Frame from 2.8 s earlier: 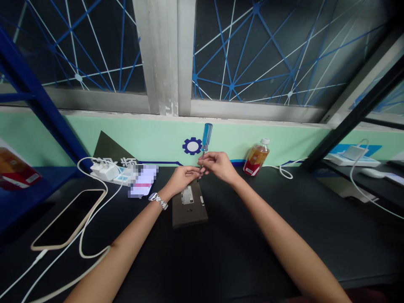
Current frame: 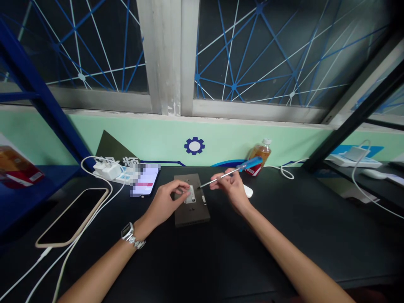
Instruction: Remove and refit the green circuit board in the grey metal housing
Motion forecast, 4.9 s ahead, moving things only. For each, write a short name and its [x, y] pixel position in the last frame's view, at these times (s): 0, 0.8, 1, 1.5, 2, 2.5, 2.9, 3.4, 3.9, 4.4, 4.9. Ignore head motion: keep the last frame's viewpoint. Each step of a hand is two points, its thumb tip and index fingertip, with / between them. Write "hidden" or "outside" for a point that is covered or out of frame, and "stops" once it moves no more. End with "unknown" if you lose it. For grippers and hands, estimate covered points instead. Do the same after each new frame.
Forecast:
blue-handled screwdriver: [234, 171] [230, 182] [229, 182] [233, 180] [229, 179] [226, 197] [228, 201] stops
grey metal housing with green circuit board: [191, 201] [191, 201] [191, 201] [191, 201] [191, 201] [197, 200] [197, 199] [198, 187] [204, 205] [201, 206] [197, 204]
grey metal cover: hidden hidden hidden hidden hidden hidden hidden hidden [204, 199] [203, 203] [224, 174]
left hand: [189, 193]/[190, 189] [193, 194]/[191, 192] [192, 195]/[190, 193] [178, 189]/[180, 189] [171, 191]/[173, 187] [191, 198]/[188, 182] [189, 198]/[183, 191] [191, 193]/[190, 179] [179, 180]/[184, 182] [188, 189]/[186, 188] [187, 189]/[186, 191]
right hand: [218, 175]/[228, 173] [215, 184]/[226, 182] [216, 184]/[226, 182] [220, 183]/[228, 180] [220, 182]/[223, 179] [218, 201]/[227, 197] [217, 194]/[223, 190] [208, 194]/[205, 177] [218, 203]/[215, 197] [210, 193]/[216, 200] [233, 168]/[238, 171]

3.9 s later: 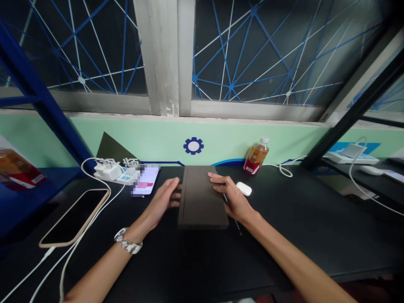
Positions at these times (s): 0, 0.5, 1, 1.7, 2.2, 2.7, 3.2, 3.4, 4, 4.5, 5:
blue-handled screwdriver: [227, 200] [227, 200] [227, 200] [227, 200] [227, 200] [228, 194] [209, 147] [205, 148] [202, 150] stops
grey metal housing with green circuit board: [202, 202] [200, 203] [195, 202] [193, 206] [193, 206] [195, 207] [194, 212] stops
grey metal cover: [202, 196] [201, 200] [221, 172] [185, 168] [189, 171] stops
left hand: [178, 179]/[184, 181] [187, 188]/[186, 187] [187, 187]/[185, 190] [181, 197]/[179, 197] [186, 187]/[181, 184] [199, 180]/[202, 180] [198, 177]/[203, 174] [201, 177]/[204, 175] [200, 178]/[201, 178] stops
right hand: [216, 201]/[214, 194] [209, 191]/[215, 198] [230, 166]/[236, 169] [196, 176]/[192, 170] [203, 171]/[200, 168] [216, 190]/[223, 191] [204, 145]/[212, 143] [199, 149]/[207, 147] [197, 153]/[202, 150] [194, 155]/[205, 156] [196, 154]/[205, 159]

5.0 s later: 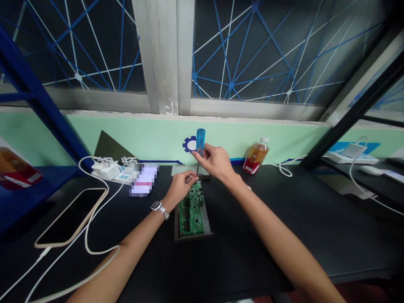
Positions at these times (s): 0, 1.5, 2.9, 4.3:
right hand: [195, 154]/[204, 158] [195, 164]/[197, 166] [194, 167]/[198, 168] [195, 164]/[196, 165]

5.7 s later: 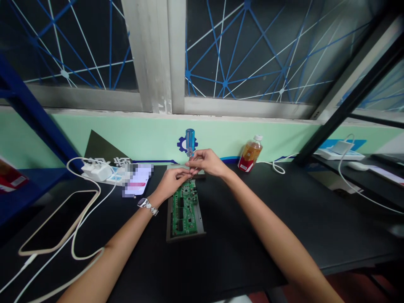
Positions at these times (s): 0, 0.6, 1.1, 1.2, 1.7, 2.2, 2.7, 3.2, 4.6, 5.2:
blue-handled screwdriver: [191, 151] [190, 149] [194, 147] [195, 147] [225, 172] [223, 178] [224, 178] [222, 179] [232, 174] [231, 159]
grey metal housing with green circuit board: [185, 211] [185, 211] [185, 211] [185, 211] [185, 211] [185, 211] [185, 211] [185, 211] [185, 211] [196, 213]
small screw: hidden hidden hidden hidden [191, 187] [187, 190] [188, 190] [185, 191] hidden [153, 195]
left hand: [192, 175]/[193, 174] [195, 175]/[196, 174] [193, 174]/[192, 173] [192, 174]/[192, 172] [185, 195]/[185, 190] [184, 194]/[185, 194] [185, 194]/[186, 193] [182, 195]/[183, 195] [152, 192]/[152, 196] [180, 197]/[186, 183]
right hand: [186, 166]/[193, 164] [189, 165]/[192, 164] [188, 163]/[190, 166] [189, 160]/[191, 164] [211, 176]/[218, 175] [212, 180]/[218, 179] [211, 180]/[218, 179] [209, 181]/[216, 180] [218, 173]/[223, 176] [214, 168]/[218, 169]

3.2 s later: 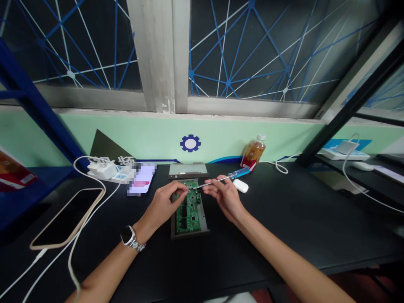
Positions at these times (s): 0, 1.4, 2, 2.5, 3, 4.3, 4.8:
blue-handled screwdriver: [226, 178] [235, 173] [235, 158] [194, 149] [194, 151] stops
grey metal housing with green circuit board: [189, 209] [189, 209] [200, 211] [204, 210] stops
small screw: [189, 189] hidden [158, 194] stops
left hand: [186, 193]/[187, 193] [156, 191]/[156, 194] [184, 195]/[190, 182] [188, 195]/[190, 180] [187, 194]/[190, 179] [191, 178]/[195, 177] [192, 185]/[190, 173]
right hand: [213, 180]/[220, 179] [222, 172]/[227, 175] [218, 167]/[221, 168] [188, 164]/[191, 167] [188, 165]/[191, 169] [186, 155]/[195, 159] [187, 154]/[197, 161]

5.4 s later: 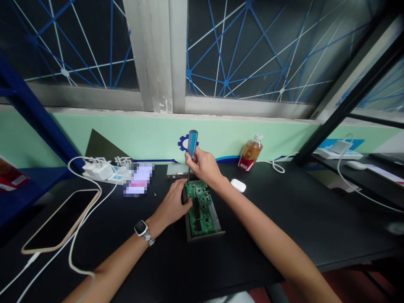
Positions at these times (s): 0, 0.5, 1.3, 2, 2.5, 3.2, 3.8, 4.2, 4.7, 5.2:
left hand: [189, 198]/[190, 180] [190, 178]/[194, 171] [191, 175]/[190, 174] [193, 175]/[192, 184] [188, 177]/[190, 177] [191, 177]/[193, 176] [193, 178]/[192, 177] [190, 179]/[192, 177] [193, 178]/[193, 176] [189, 178]/[190, 178]
right hand: [187, 156]/[191, 159] [188, 155]/[189, 161] [186, 164]/[187, 167] [181, 170]/[182, 165] [185, 168]/[186, 167] [185, 167]/[190, 166] [184, 170]/[183, 169] [187, 169]/[185, 168] [185, 173]/[183, 174] [187, 169]/[185, 168]

